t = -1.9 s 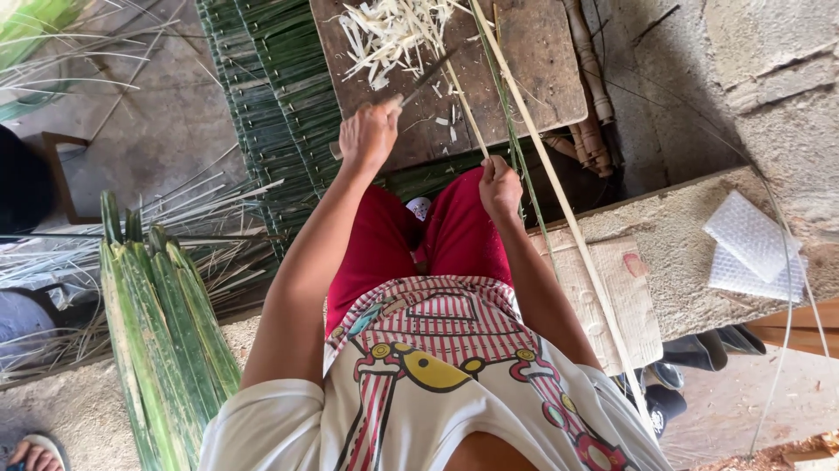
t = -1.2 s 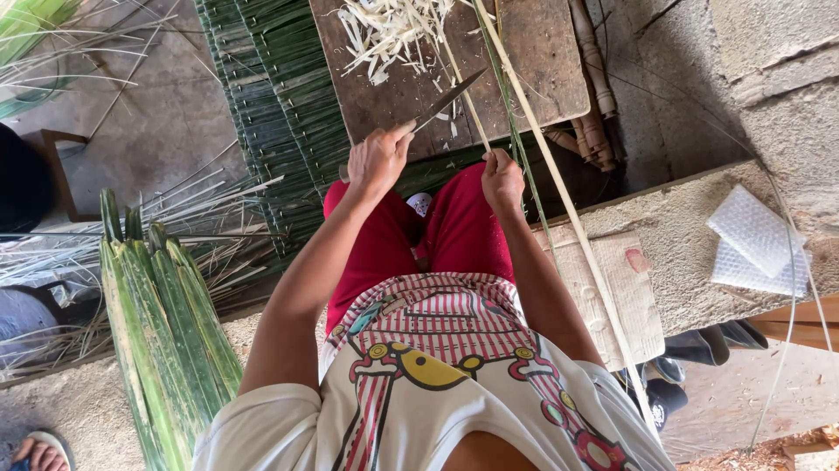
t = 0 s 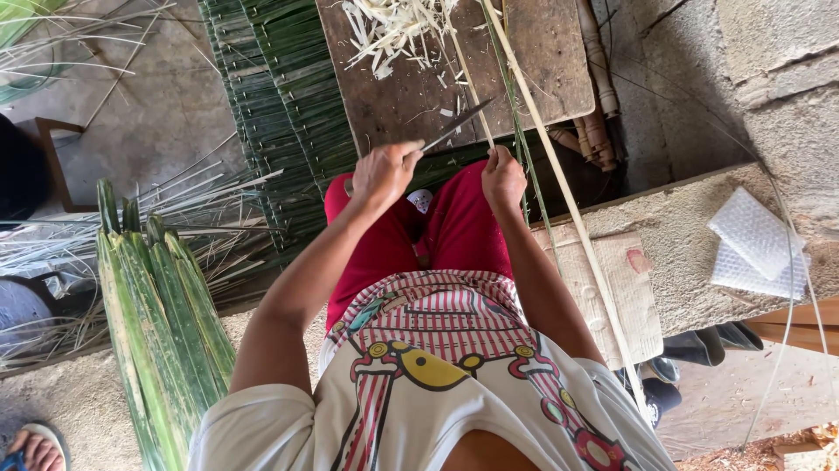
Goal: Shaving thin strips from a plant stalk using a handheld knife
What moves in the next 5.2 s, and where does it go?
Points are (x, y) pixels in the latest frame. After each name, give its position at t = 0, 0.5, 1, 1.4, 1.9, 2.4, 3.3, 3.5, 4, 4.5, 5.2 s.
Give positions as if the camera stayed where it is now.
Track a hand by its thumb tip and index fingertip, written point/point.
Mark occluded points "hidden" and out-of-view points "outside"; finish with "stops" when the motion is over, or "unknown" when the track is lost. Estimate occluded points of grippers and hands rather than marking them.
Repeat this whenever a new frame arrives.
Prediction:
knife with pointed blade: (425, 148) (422, 147) (427, 137) (416, 116) (422, 146) (416, 123) (431, 154) (432, 151) (438, 145) (402, 109) (429, 148)
left hand: (420, 158)/(426, 154) (417, 152)/(420, 151) (421, 151)/(425, 142) (414, 122)/(419, 119) (413, 149)/(419, 147) (418, 133)/(422, 127) (425, 161)/(428, 160) (427, 163)/(429, 155) (433, 159)/(434, 149) (405, 113)/(408, 108) (421, 157)/(426, 154)

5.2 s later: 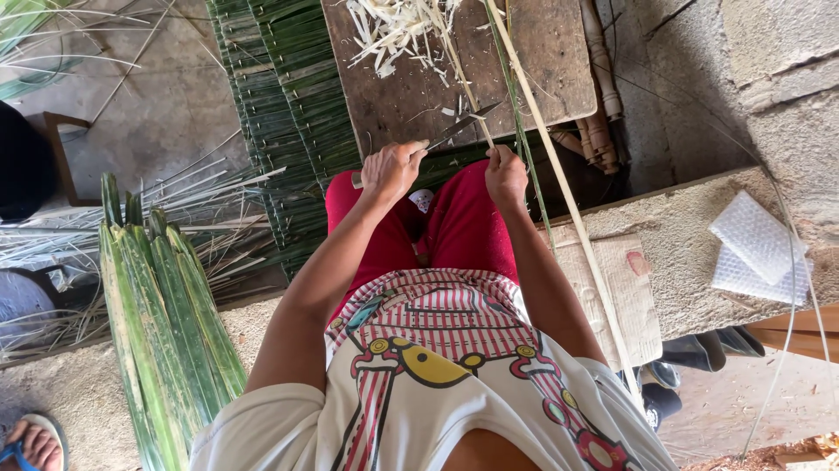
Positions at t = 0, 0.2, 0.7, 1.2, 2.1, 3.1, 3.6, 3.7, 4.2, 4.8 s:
knife with pointed blade: (430, 144) (433, 142) (437, 126) (424, 125) (423, 135) (415, 125) (466, 131) (485, 126) (499, 108) (473, 89)
left hand: (422, 153)/(427, 150) (424, 152)/(426, 147) (430, 139)/(433, 134) (421, 133)/(427, 132) (415, 146)/(420, 142) (407, 140)/(412, 131) (465, 168)/(452, 162) (480, 168)/(468, 167) (499, 152)/(487, 164) (463, 112)/(453, 102)
right hand: (496, 149)/(487, 153) (496, 149)/(487, 153) (496, 150)/(487, 153) (495, 151)/(487, 154) (495, 151)/(487, 156) (494, 152)/(486, 156) (495, 151)/(486, 153) (493, 153)/(486, 154) (496, 167)/(498, 163) (505, 165)/(495, 173)

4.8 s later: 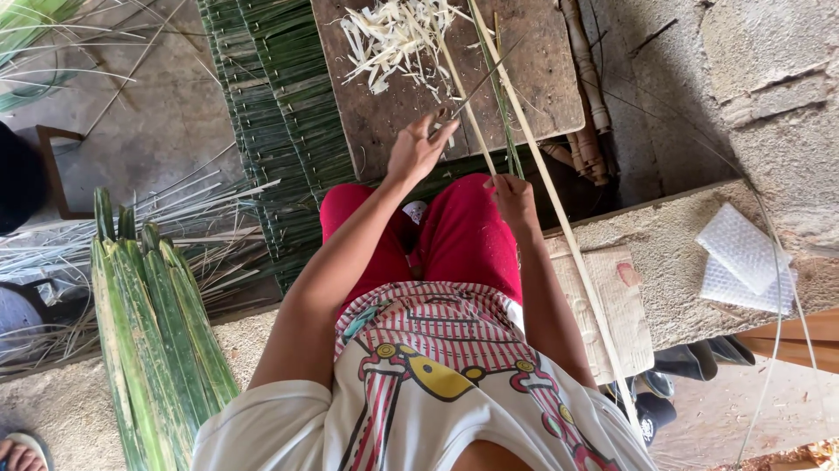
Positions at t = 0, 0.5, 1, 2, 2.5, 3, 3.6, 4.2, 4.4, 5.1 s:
knife with pointed blade: (464, 103) (411, 150) (409, 150) (393, 120) (415, 146) (408, 137) (414, 145) (417, 137) (418, 131) (426, 123)
left hand: (455, 125)/(444, 116) (403, 159)/(410, 150) (404, 158)/(409, 151) (403, 124)/(395, 119) (414, 154)/(417, 150) (405, 149)/(411, 145) (411, 151)/(417, 148) (412, 152)/(415, 149) (411, 144)/(417, 134) (419, 135)/(426, 126)
right hand: (496, 177)/(487, 184) (484, 165)/(481, 177) (480, 166)/(482, 176) (486, 167)/(478, 179) stops

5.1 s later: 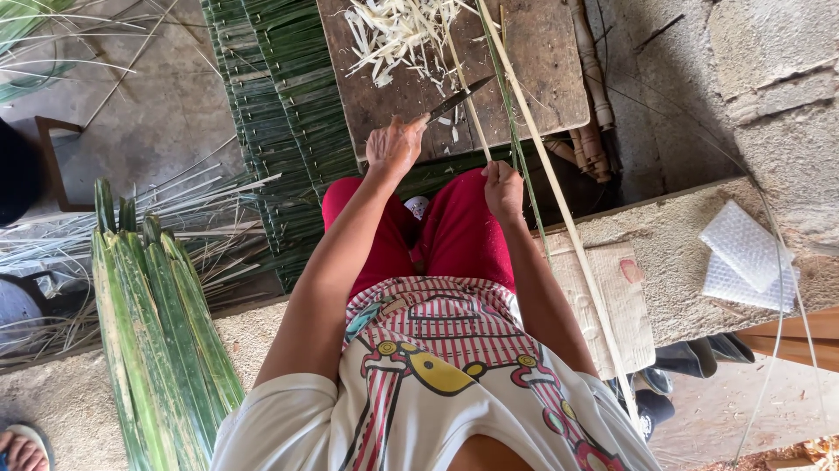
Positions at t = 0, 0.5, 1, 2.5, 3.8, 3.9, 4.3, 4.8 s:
knife with pointed blade: (430, 116) (421, 116) (417, 121) (405, 108) (414, 152) (413, 154) (417, 148) (426, 141)
left hand: (422, 129)/(429, 120) (414, 129)/(422, 120) (410, 133)/(416, 127) (399, 120)/(406, 114) (407, 159)/(414, 154) (405, 161)/(412, 156) (411, 158)/(415, 155) (422, 153)/(420, 151)

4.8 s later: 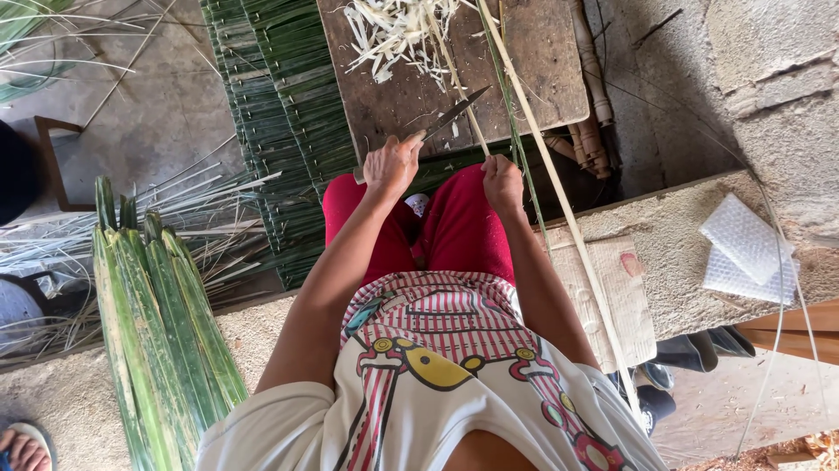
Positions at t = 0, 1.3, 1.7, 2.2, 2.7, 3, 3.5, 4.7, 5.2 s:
knife with pointed blade: (425, 133) (408, 131) (419, 152) (426, 138) (422, 134) (419, 146) (420, 149) (412, 122) (396, 115)
left hand: (421, 145)/(419, 144) (408, 139)/(415, 134) (413, 162)/(419, 155) (418, 150)/(422, 143) (419, 142)/(424, 141) (419, 152)/(424, 152) (416, 156)/(422, 152) (410, 133)/(416, 128) (395, 122)/(401, 114)

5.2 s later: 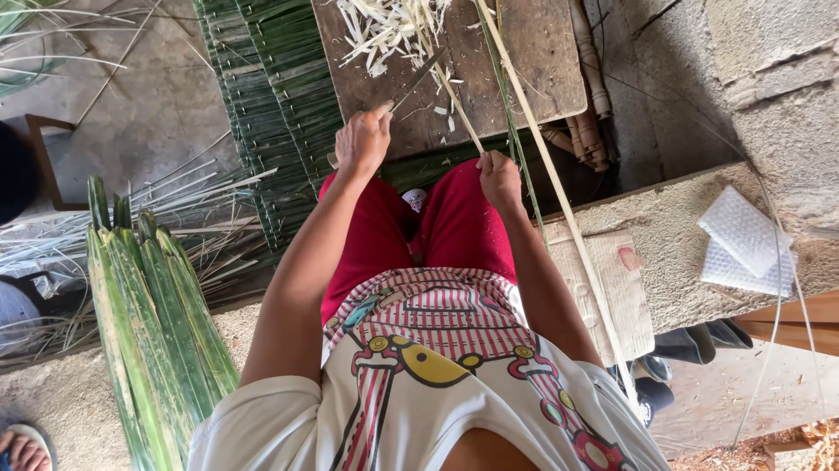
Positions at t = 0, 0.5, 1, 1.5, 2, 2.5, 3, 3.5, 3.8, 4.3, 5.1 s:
knife with pointed blade: (391, 110) (372, 106) (398, 129) (359, 61) (436, 129) (488, 115) (481, 81) (426, 128) (416, 135) (408, 138) (416, 118)
pale partly shaved stalk strip: (463, 115) (464, 115) (466, 115) (467, 115) (466, 114) (465, 114) (478, 127) (469, 118) stops
left hand: (390, 117)/(395, 108) (368, 110)/(373, 102) (391, 134)/(398, 130) (355, 64)/(355, 66) (435, 149)/(428, 154) (482, 149)/(472, 157) (477, 121)/(469, 129) (420, 141)/(427, 133) (412, 144)/(415, 138) (404, 144)/(407, 140) (414, 131)/(415, 125)
right hand: (487, 151)/(479, 167) (488, 152)/(479, 167) (487, 151)/(480, 167) (490, 153)/(482, 167) (488, 151)/(479, 165) (488, 161)/(477, 169) (508, 173)/(491, 187) (487, 164)/(481, 157) (488, 166)/(486, 151) stops

